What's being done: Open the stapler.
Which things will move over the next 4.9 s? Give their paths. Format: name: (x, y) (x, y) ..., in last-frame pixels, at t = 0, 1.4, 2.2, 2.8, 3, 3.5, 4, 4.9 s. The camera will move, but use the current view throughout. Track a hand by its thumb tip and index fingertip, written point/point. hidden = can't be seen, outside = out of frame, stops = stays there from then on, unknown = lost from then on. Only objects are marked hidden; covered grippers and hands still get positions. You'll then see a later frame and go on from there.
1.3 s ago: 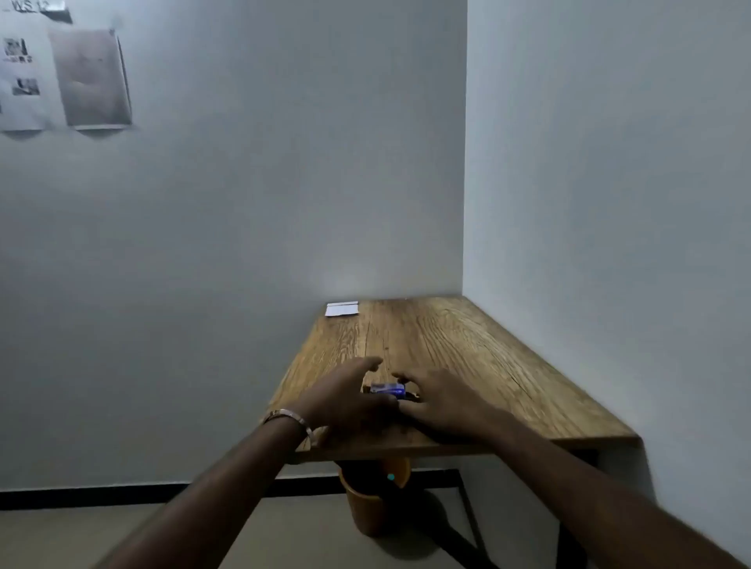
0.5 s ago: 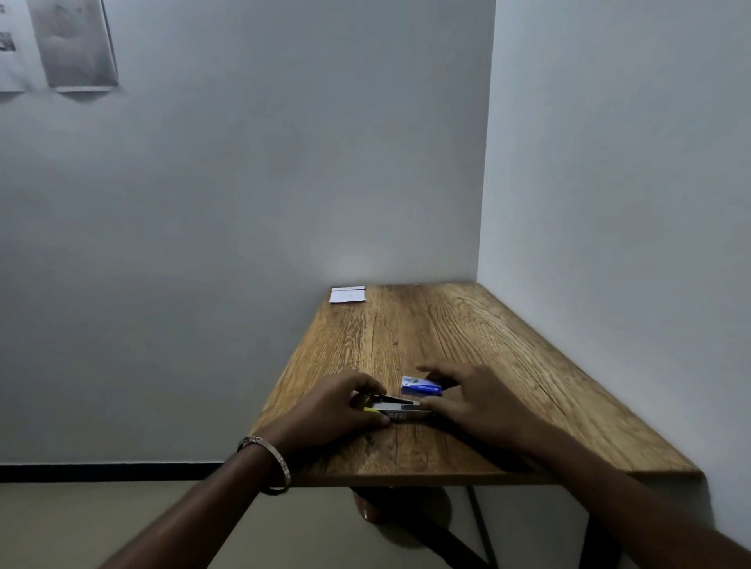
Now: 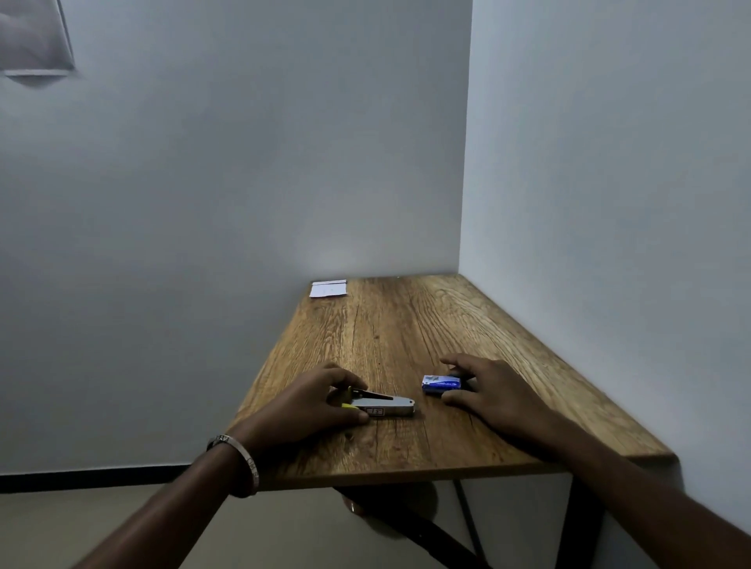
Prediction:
metal stapler with yellow tips: (379, 404) (375, 400) (378, 404) (387, 375) (386, 381) (401, 370) (411, 369) (371, 376)
left hand: (366, 411)/(369, 383) (364, 386)/(379, 377) (371, 408)/(376, 396) (369, 373)/(381, 380) (379, 368)/(388, 365) (393, 354)/(403, 367) (393, 342)/(402, 367) (327, 347)/(347, 352)
right hand: (441, 395)/(439, 354) (347, 446)/(330, 399) (398, 398)/(390, 372) (376, 379)/(378, 372) (375, 382)/(375, 373) (383, 382)/(383, 372) (390, 370)/(390, 367) (399, 374)/(400, 368)

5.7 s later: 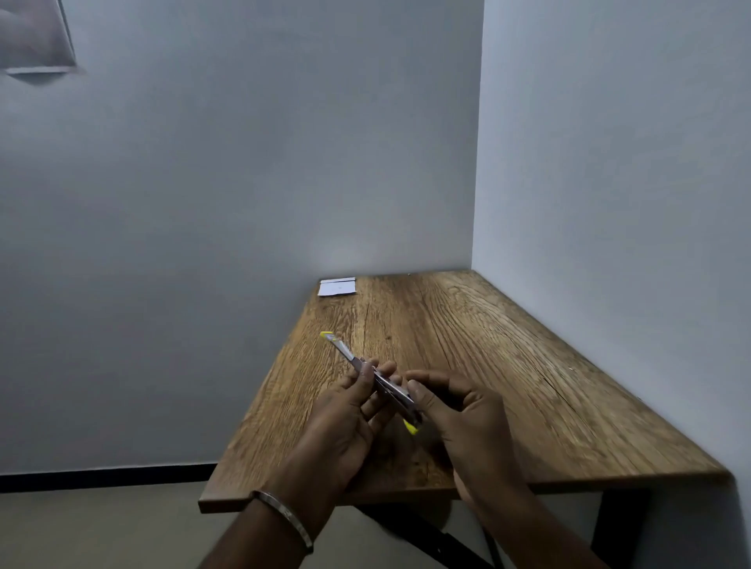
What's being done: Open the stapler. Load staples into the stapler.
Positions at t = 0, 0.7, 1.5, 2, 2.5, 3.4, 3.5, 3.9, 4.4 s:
metal stapler with yellow tips: (383, 384) (352, 412) (328, 369) (359, 364) (368, 366) (371, 375) stops
left hand: (375, 366)/(389, 364) (378, 387)/(393, 392) (326, 368)/(343, 354) (287, 364)/(316, 357) (294, 363)/(320, 360) (308, 364)/(326, 361) (308, 364)/(327, 362) (308, 362)/(327, 360) (330, 376)/(329, 370)
right hand: (409, 386)/(405, 374) (383, 415)/(346, 388) (349, 366)/(322, 350) (406, 324)/(406, 314) (392, 349)/(387, 365) (392, 352)/(373, 364) (392, 353)/(373, 365) (392, 354)/(378, 364) (401, 347)/(376, 363)

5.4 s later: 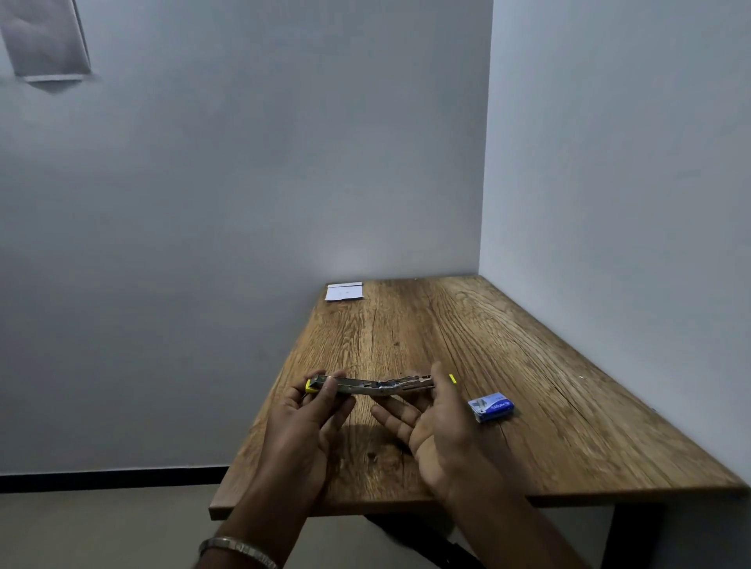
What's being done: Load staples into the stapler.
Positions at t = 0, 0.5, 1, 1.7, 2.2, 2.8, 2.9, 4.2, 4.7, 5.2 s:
metal stapler with yellow tips: (380, 386) (378, 386) (373, 394) (386, 395) (430, 388) (430, 385) (431, 384) (413, 384) (400, 385) (395, 386)
left hand: (333, 380)/(332, 371) (333, 387)/(332, 377) (334, 392)/(331, 383) (351, 416)/(341, 401) (425, 386)/(435, 377) (419, 389)/(430, 389) (422, 389)/(429, 388) (385, 388)/(389, 374) (384, 388)/(386, 373) (392, 400)/(388, 373)
right hand: (428, 361)/(399, 376) (419, 366)/(410, 368) (412, 385)/(418, 374) (437, 399)/(429, 390) (437, 399)/(431, 390) (437, 398)/(433, 391) (437, 398)/(433, 391) (440, 394)/(434, 387) (435, 398)/(419, 387) (412, 398)/(400, 392)

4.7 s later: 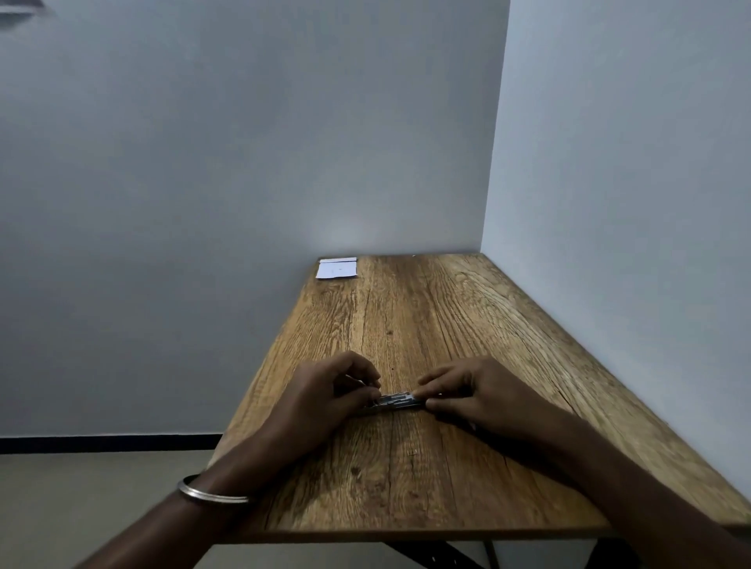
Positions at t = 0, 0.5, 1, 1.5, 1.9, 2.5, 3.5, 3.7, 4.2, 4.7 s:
metal stapler with yellow tips: (390, 402) (384, 404) (385, 401) (399, 341) (395, 364) (391, 392) (396, 401) (376, 411) stops
small blue staple box: (487, 422) (487, 422) (487, 422) (487, 422) (487, 422) (487, 422) (490, 415) (489, 418) (477, 428) (467, 431)
left hand: (374, 393)/(376, 376) (381, 406)/(379, 376) (374, 407)/(366, 379) (375, 358)/(376, 348) unknown
right hand: (429, 403)/(413, 390) (405, 403)/(392, 396) (403, 403)/(392, 390) (429, 359)/(397, 363) unknown

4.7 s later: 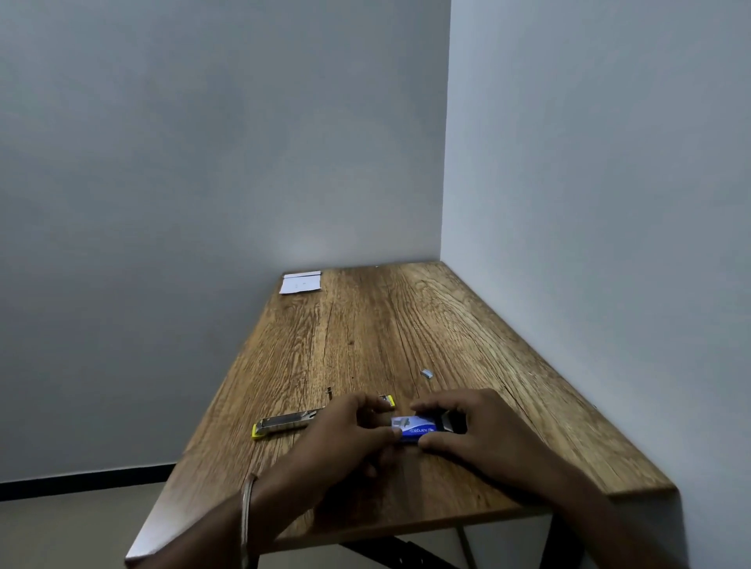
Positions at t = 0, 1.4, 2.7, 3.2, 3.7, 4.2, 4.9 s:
small blue staple box: (414, 428) (426, 427) (428, 426) stops
strip of staples: hidden hidden (451, 405) (438, 392) (425, 378) (411, 364) (434, 388)
left hand: (399, 428)/(394, 407) (415, 435)/(410, 404) (418, 436)/(410, 406) (417, 434)/(409, 404) (416, 436)/(409, 403) (321, 399)/(321, 391) (351, 406)/(355, 403)
right hand: (420, 442)/(410, 403) (447, 415)/(444, 412) (447, 390)/(445, 387) (455, 407)/(429, 399) (455, 405)/(441, 396) (411, 374)/(405, 359) (442, 392)/(434, 382)

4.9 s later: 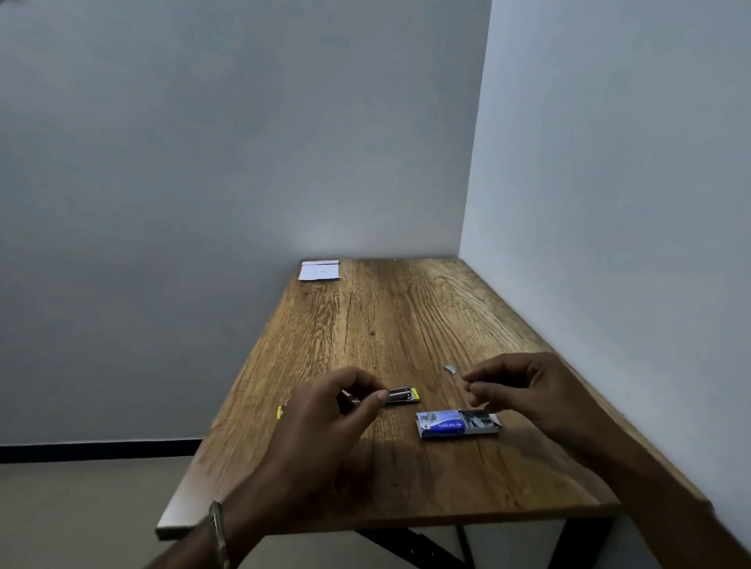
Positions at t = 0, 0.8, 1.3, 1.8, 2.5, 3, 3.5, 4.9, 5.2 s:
metal stapler with yellow tips: (393, 397) (393, 397) (345, 402) (337, 402) (336, 402) (338, 403) (346, 401) (343, 400) (351, 399)
strip of staples: (466, 385) (478, 377) (381, 388) (376, 391) hidden hidden hidden hidden hidden
left hand: (384, 396)/(388, 393) (358, 373)/(362, 371) (322, 409)/(317, 385) (321, 414)/(320, 394) (318, 411)/(320, 392) stops
right hand: (474, 389)/(466, 378) (486, 371)/(482, 365) (384, 390)/(371, 366) (379, 394)/(366, 365) (385, 402)/(372, 388) (393, 402)/(373, 392) (412, 395)/(393, 390) (391, 397)/(385, 391) (414, 345)/(408, 324)

